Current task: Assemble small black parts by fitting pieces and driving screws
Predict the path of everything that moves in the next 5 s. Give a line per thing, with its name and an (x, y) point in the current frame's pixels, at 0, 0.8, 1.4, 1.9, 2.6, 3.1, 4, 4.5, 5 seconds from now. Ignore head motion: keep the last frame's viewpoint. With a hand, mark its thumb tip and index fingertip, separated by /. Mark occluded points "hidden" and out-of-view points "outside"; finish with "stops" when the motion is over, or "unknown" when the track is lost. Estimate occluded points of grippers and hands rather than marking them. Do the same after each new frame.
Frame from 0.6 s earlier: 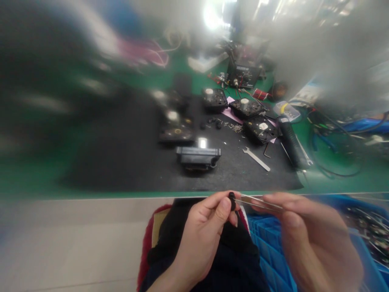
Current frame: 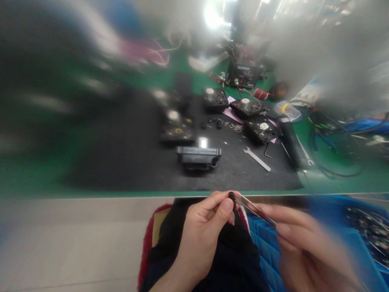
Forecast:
small black cable gland: (232, 200) (246, 212) (238, 217) (229, 206) (227, 175) (215, 163) stops
dark metal tweezers: (264, 216) (292, 215) (365, 231) (279, 171) (273, 165) stops
left hand: (231, 200)/(236, 193) (244, 216)/(253, 207) (238, 223)/(237, 209) (224, 211)/(225, 204) (210, 181)/(206, 172) (207, 167)/(205, 148) (205, 165)/(205, 148) stops
right hand: (275, 239)/(273, 233) (298, 246)/(300, 235) (355, 225)/(345, 219) (276, 185)/(274, 173) (228, 182)/(227, 172) (220, 172)/(215, 164) (220, 174)/(212, 162) (216, 180)/(217, 162) (210, 183)/(218, 165)

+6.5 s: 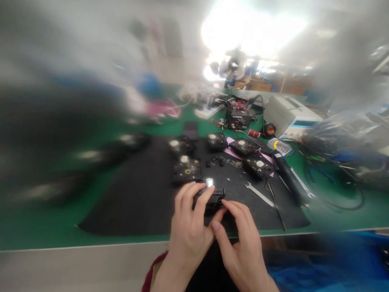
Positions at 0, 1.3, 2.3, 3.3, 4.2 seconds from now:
black box module with silver knob: (207, 197) (209, 196) (208, 203) stops
small flat silver wrench: (260, 195) (260, 195) (259, 206) (242, 220) (241, 219)
left hand: (214, 204)/(213, 188) (216, 203)/(213, 187) (206, 214)/(197, 196) (209, 214)/(201, 199) (209, 214)/(202, 200)
right hand: (220, 223)/(223, 204) (223, 223)/(227, 206) (264, 208)/(266, 203) (247, 208)/(249, 218) (244, 217)/(252, 212)

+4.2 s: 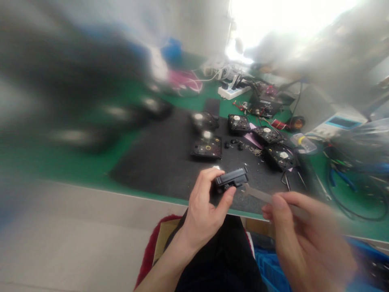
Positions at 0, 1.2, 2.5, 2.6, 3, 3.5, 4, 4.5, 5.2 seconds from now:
small flat silver wrench: (267, 199) (268, 199) (267, 198) (267, 198) (264, 196) (248, 201) (249, 204) (248, 195) (247, 205)
right hand: (278, 196)/(279, 195) (273, 200)/(276, 196) (272, 198)/(273, 196) (271, 198)/(274, 195) (268, 198)/(271, 194) (248, 203)/(252, 204) (249, 209)/(252, 211) (246, 193)/(251, 191) (246, 210)/(251, 212)

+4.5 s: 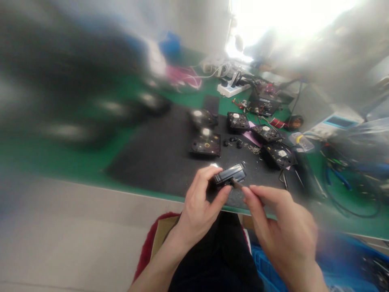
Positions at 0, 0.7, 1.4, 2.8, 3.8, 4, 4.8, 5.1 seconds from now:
small flat silver wrench: (247, 192) (247, 202) (250, 198) (252, 191) (248, 202) (251, 197) (250, 193) (253, 202)
right hand: (245, 190)/(250, 188) (245, 207)/(249, 209) (247, 202)/(254, 203) (252, 199)/(256, 199) (247, 207)/(251, 213) (250, 203)/(255, 205) (249, 197)/(255, 199) (248, 208)/(254, 213)

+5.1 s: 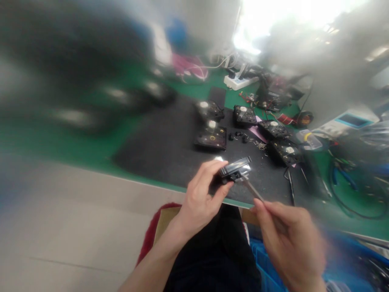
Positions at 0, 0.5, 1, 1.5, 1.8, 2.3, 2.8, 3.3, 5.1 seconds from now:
black box module with silver knob: (233, 170) (233, 169) (232, 169) (232, 167) (234, 169) (233, 168) (232, 170) (231, 170) (219, 176)
small flat silver wrench: (258, 196) (256, 190) (253, 185) (250, 188) (251, 189) (265, 196) (260, 182) (257, 176) (259, 208)
left hand: (228, 182)/(227, 164) (228, 182)/(227, 164) (229, 182)/(228, 164) (228, 181)/(227, 163) (228, 182)/(227, 165) (227, 181)/(225, 162) (228, 182)/(227, 164) (227, 182)/(227, 164) (209, 197)/(224, 181)
right hand: (253, 202)/(258, 206) (254, 194)/(260, 196) (252, 190)/(259, 192) (249, 194)/(245, 198) (248, 196)/(250, 200) (261, 207)/(265, 205) (255, 183)/(261, 182) (252, 174)/(258, 178) (259, 225)/(258, 217)

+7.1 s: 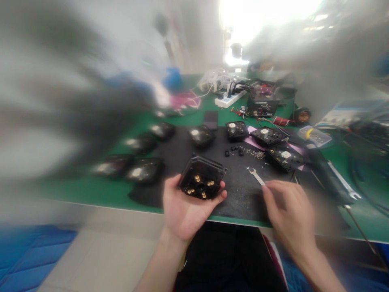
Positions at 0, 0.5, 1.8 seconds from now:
black box module with silver knob: (202, 178) (217, 196) (213, 182)
left hand: (182, 172)/(206, 167) (205, 205)/(218, 183) (195, 197)/(185, 187)
right hand: (263, 191)/(265, 189) (224, 206)/(230, 176) (244, 169)/(250, 167)

